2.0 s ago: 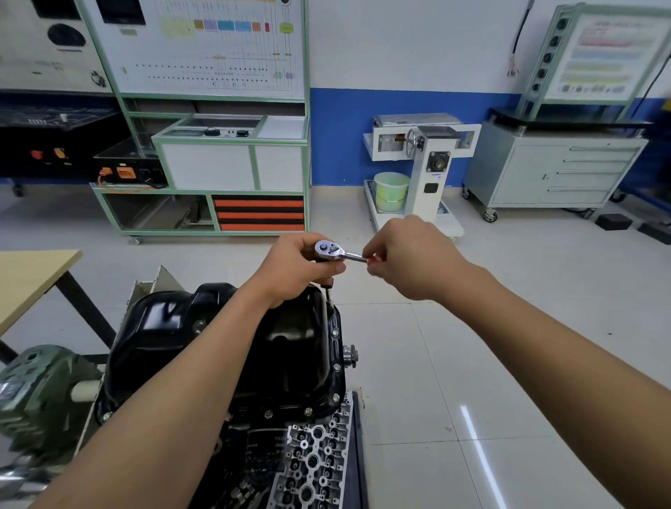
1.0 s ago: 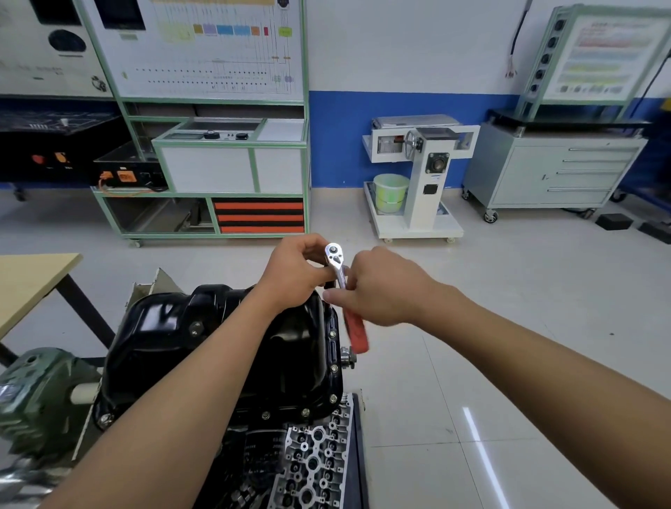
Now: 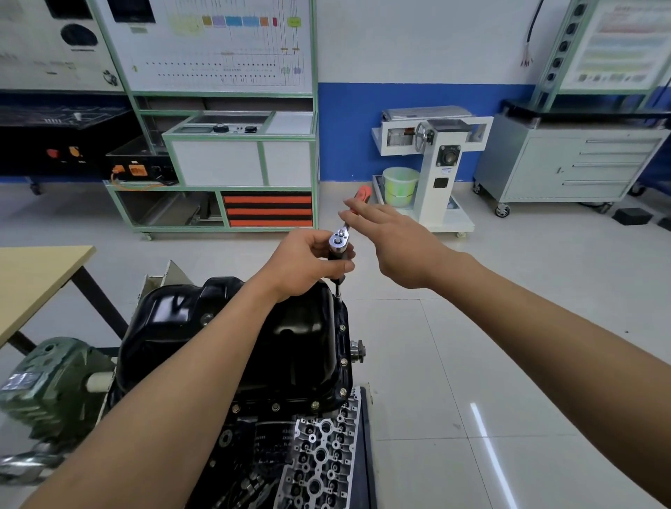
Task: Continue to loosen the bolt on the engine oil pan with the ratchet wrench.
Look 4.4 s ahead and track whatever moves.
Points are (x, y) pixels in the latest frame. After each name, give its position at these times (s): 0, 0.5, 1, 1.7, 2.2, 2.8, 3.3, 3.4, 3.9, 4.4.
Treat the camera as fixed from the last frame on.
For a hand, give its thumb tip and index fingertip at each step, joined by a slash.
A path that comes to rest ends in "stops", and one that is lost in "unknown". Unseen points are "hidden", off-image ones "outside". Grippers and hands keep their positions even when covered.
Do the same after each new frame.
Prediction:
ratchet wrench with red handle: (345, 228) (341, 274) (347, 240) (353, 263) (352, 243) (353, 252) (350, 245) (349, 242) (345, 267) (346, 239)
left hand: (347, 267)/(347, 259) (328, 272)/(341, 260) (349, 269)/(350, 254) (348, 271)/(346, 259) (351, 272)/(351, 254) (353, 272)/(356, 261) (355, 276)/(354, 265) (353, 277)/(354, 263) (339, 276)/(361, 262) (349, 270)/(350, 260)
right hand: (385, 246)/(342, 211) (326, 276)/(357, 283) (385, 235)/(350, 229) (342, 266)/(375, 267) (386, 234)/(352, 234) (343, 255)/(373, 261) (378, 243)/(348, 242) (375, 244)/(342, 247) (333, 271)/(366, 274) (381, 235)/(344, 230)

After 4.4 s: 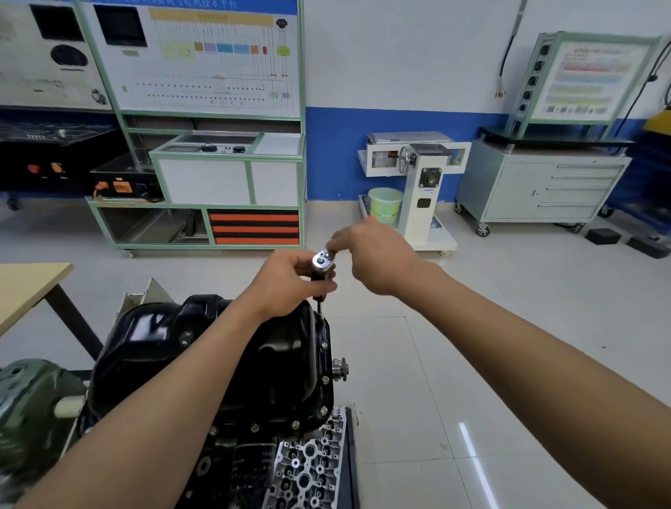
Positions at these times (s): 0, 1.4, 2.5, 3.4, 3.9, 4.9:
left hand: (330, 288)/(330, 278) (328, 284)/(331, 264) (332, 291)/(328, 281) (331, 288)/(332, 278) stops
right hand: (361, 254)/(325, 249) (372, 257)/(325, 235) (356, 255)/(321, 246) (357, 261)/(341, 257) (344, 262)/(352, 263) (352, 261)/(345, 257)

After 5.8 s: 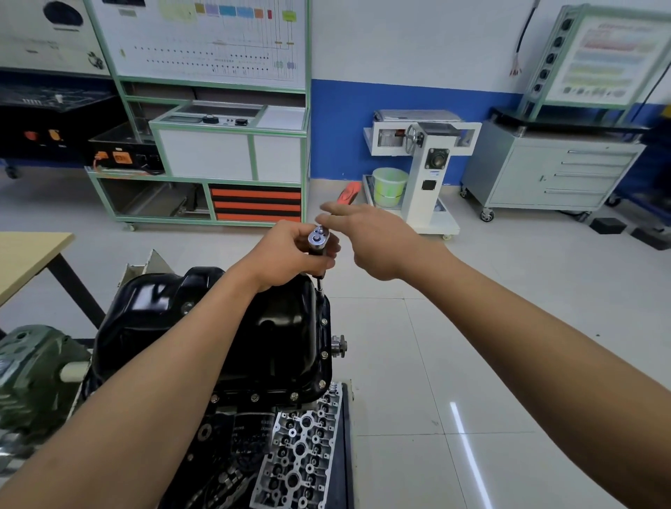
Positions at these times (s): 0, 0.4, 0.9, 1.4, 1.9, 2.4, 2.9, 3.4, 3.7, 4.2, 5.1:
ratchet wrench with red handle: (324, 231) (340, 233) (332, 241) (334, 232) (339, 256) (328, 229) (318, 265) (323, 230) (336, 239) (337, 249) (337, 250)
left hand: (328, 265)/(334, 251) (327, 259)/(337, 242) (331, 265)/(333, 250) (331, 264)/(336, 247) (335, 265)/(333, 250) (334, 260)/(333, 253) (306, 268)/(329, 265) (331, 267)/(335, 258) (342, 262)/(345, 254) (334, 282)/(338, 268) (328, 280)/(338, 264)
right hand: (364, 242)/(321, 219) (363, 235)/(356, 234) (358, 240)/(346, 236) (347, 233)/(330, 231) (333, 272)/(355, 267) (357, 237)/(327, 219) (314, 270)/(339, 268) (355, 234)/(319, 221) (345, 240)/(358, 237) (362, 243)/(346, 241) (359, 239)/(334, 237)

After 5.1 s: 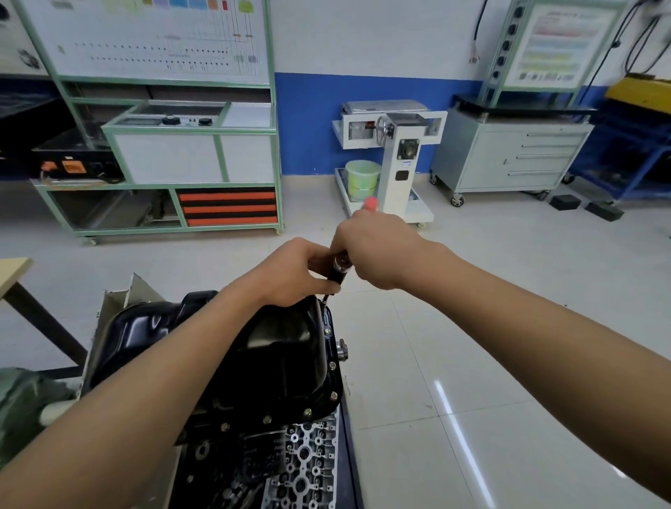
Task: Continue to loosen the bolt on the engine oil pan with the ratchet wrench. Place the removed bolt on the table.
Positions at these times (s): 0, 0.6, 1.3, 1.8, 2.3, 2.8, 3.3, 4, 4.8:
ratchet wrench with red handle: (341, 261) (351, 257) (383, 253) (387, 269) (381, 266) (362, 251) (347, 248) (348, 248) (352, 251)
left hand: (334, 292)/(344, 276) (343, 288)/(341, 272) (318, 307)/(321, 305) (314, 307)/(316, 300) (321, 310)/(313, 299) (334, 277)/(362, 267) (348, 280)/(355, 268) (343, 262)/(330, 261) (340, 261)/(343, 255)
right hand: (364, 250)/(336, 249) (350, 265)/(337, 257) (399, 250)/(387, 247) (405, 269)/(395, 266) (400, 267)/(390, 267) (376, 251)/(367, 248) (359, 253)/(356, 251) (357, 282)/(378, 277) (368, 269)/(375, 265)

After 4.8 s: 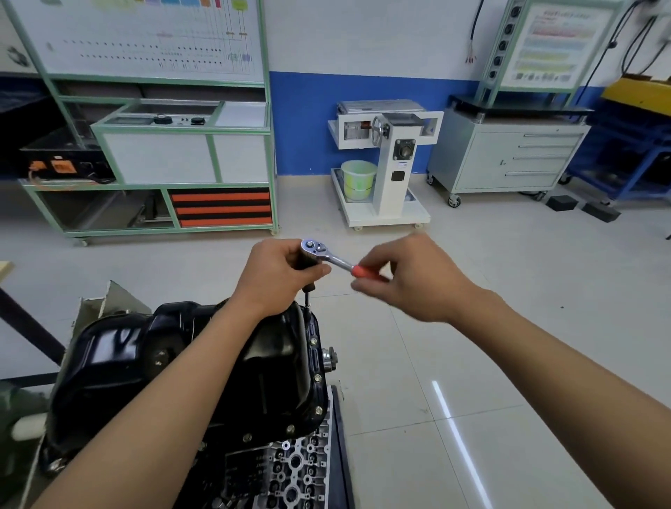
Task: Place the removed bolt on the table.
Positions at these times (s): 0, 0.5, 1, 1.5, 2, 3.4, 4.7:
ratchet wrench with red handle: (335, 260) (333, 251) (332, 268) (322, 245) (329, 258) (318, 256) (308, 248)
right hand: (352, 279)/(359, 275) (358, 232)/(349, 240) (338, 287)/(369, 295) (356, 233)/(346, 233) (349, 265)/(365, 266) (338, 257)/(339, 254) (331, 248)/(296, 239)

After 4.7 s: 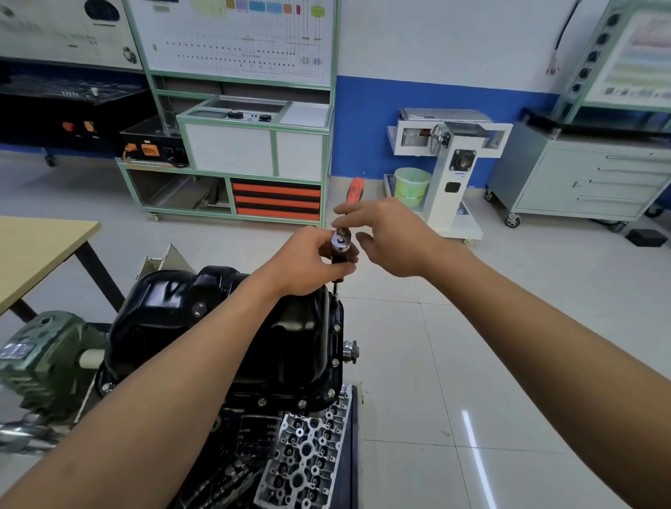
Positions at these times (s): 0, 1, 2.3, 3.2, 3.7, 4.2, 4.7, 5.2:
ratchet wrench with red handle: (343, 233) (350, 230) (354, 264) (352, 251) (362, 241) (338, 225) (332, 210) (334, 213)
left hand: (348, 266)/(350, 260) (350, 260)/(353, 254) (348, 271)/(342, 257) (361, 278)/(350, 258) (358, 270)/(345, 255) (347, 242)/(342, 236) (330, 228)/(318, 236) (329, 230)/(320, 237)
right hand: (364, 236)/(333, 223) (365, 236)/(348, 223) (344, 272)/(370, 278) (369, 257)/(363, 253) (374, 249)/(381, 251) (359, 231)/(337, 218) (337, 308)/(336, 293) (337, 301)/(347, 304)

